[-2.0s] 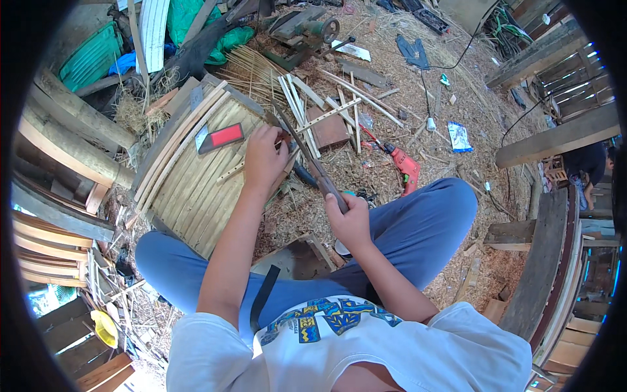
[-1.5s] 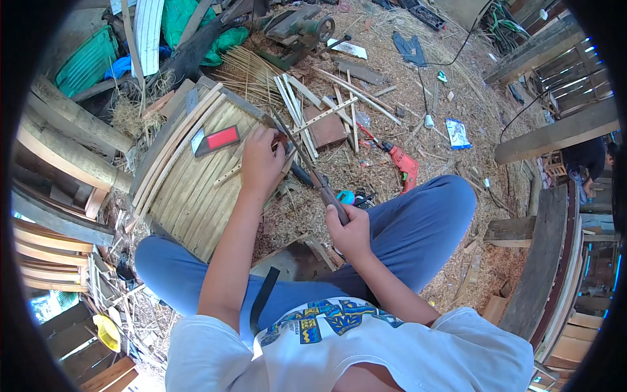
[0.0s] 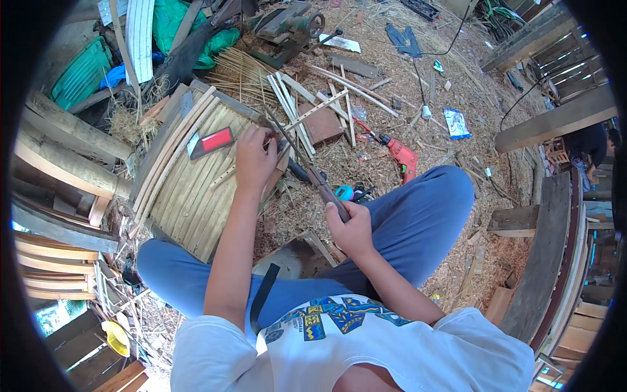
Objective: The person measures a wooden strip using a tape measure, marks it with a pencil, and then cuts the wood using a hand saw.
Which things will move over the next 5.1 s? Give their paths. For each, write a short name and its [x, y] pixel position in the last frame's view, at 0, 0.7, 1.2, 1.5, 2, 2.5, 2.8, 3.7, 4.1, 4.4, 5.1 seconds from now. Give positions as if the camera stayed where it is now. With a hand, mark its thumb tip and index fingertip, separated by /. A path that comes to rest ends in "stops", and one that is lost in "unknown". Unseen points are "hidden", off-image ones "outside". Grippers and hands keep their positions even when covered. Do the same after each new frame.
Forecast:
hand saw with wooden handle: [309, 169] [307, 165] [309, 173] [309, 175] [302, 157] [301, 157] [297, 152] [308, 167] [305, 165] [309, 173] [308, 170]
right hand: [327, 200]/[330, 216] [327, 198]/[329, 214] [327, 206]/[333, 221] [328, 209]/[335, 224] [316, 190]/[323, 204] [314, 188]/[321, 204] [311, 182]/[316, 198] [323, 196]/[328, 211] [322, 190]/[327, 207] [328, 203]/[334, 219] [323, 197]/[330, 216]

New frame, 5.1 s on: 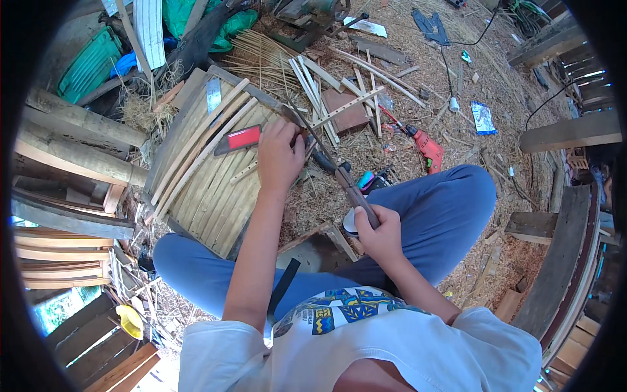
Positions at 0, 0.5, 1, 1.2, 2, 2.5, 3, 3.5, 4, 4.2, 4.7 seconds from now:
hand saw with wooden handle: [336, 168] [339, 139] [331, 150] [329, 148] [332, 153] [333, 156] [337, 159] [336, 156] [337, 158] stops
right hand: [351, 198]/[356, 217] [357, 178]/[355, 192] [348, 182]/[350, 197] [346, 182]/[348, 196] [348, 184]/[350, 199] [349, 188]/[352, 203] [354, 193]/[355, 207] [354, 190]/[356, 205] [354, 192]/[356, 205] [354, 195]/[356, 208] [357, 194]/[359, 210]

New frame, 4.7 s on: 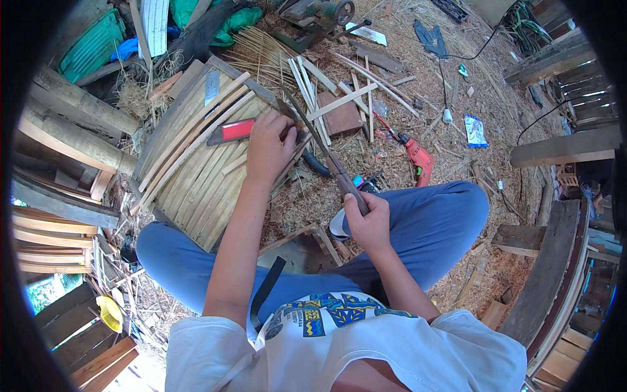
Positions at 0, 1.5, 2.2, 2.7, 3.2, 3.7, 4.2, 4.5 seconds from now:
hand saw with wooden handle: [331, 159] [327, 152] [325, 148] [326, 157] [326, 157] [323, 147] [329, 161] [329, 163]
right hand: [346, 194]/[348, 210] [342, 188]/[345, 206] [341, 185]/[343, 201] [341, 191]/[344, 207] [341, 192]/[344, 207] [336, 182]/[340, 197] [344, 196]/[347, 211] [343, 195]/[345, 209]

